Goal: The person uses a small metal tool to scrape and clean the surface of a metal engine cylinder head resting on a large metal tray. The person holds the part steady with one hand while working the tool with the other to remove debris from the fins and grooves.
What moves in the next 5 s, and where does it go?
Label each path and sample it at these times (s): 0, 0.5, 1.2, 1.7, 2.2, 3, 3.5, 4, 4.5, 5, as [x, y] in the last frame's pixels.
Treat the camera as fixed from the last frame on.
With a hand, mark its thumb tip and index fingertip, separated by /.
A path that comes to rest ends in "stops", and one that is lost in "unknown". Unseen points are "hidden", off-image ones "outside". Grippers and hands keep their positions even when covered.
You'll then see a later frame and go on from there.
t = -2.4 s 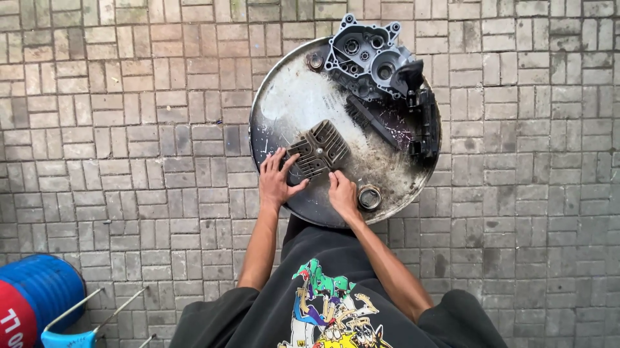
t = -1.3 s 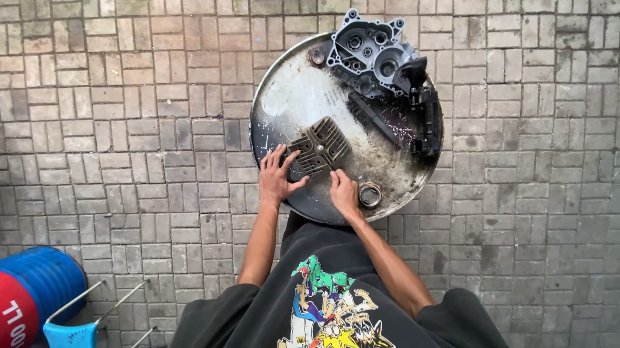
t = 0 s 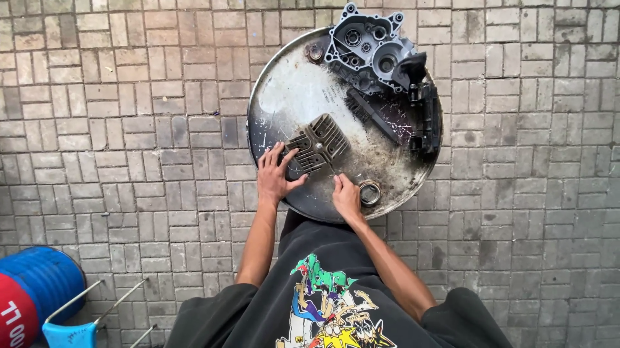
small metal scraping tool: [331, 168] [332, 168] [332, 163] [327, 161] [329, 163] [326, 157] [326, 156] [329, 160] [337, 173] [348, 171]
right hand: [335, 176]/[336, 186] [336, 176]/[336, 186] [335, 169]/[335, 179] [328, 169]/[328, 177] [331, 169]/[332, 179] [330, 163]/[331, 164] [330, 161]/[334, 161] [330, 167]/[337, 170] [338, 178]/[342, 182] [352, 178]/[350, 173]

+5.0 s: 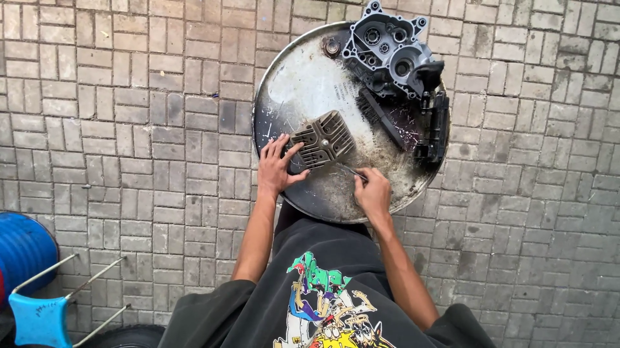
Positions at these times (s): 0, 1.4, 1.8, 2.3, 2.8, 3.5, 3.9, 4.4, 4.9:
small metal scraping tool: [352, 171] [335, 146] [330, 151] [327, 153] [330, 152] [342, 147] [334, 154] [349, 145] [342, 161]
left hand: [311, 171]/[303, 143] [311, 166]/[303, 138] [310, 161]/[303, 137] [308, 160]/[302, 138] stops
right hand: [355, 179]/[354, 174] [332, 148]/[332, 147] [324, 152]/[325, 153] [322, 153]/[322, 154] [326, 154]/[326, 154] [337, 149]/[336, 148] [330, 155]/[329, 153] [353, 147]/[349, 146] [336, 164]/[336, 161]

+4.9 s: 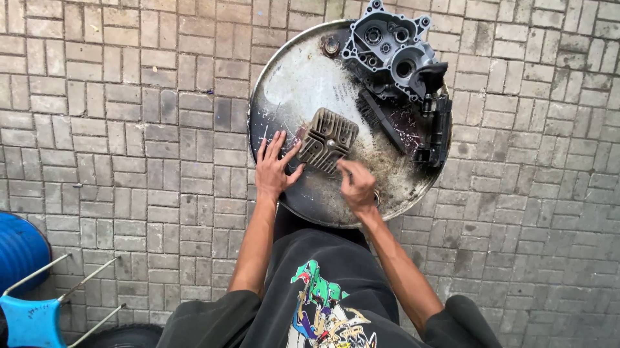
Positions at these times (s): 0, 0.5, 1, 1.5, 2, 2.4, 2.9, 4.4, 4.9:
small metal scraping tool: [342, 167] [340, 168] [334, 162] [342, 155] [339, 166] [346, 154] [333, 160] [345, 156] [345, 156]
right hand: [336, 170]/[335, 167] [338, 168]/[335, 167] [329, 162]/[329, 163] [337, 156]/[335, 158] [335, 166]/[336, 166] [343, 157]/[341, 160] [328, 163]/[329, 162] [342, 158]/[342, 160] [344, 159]/[343, 160]

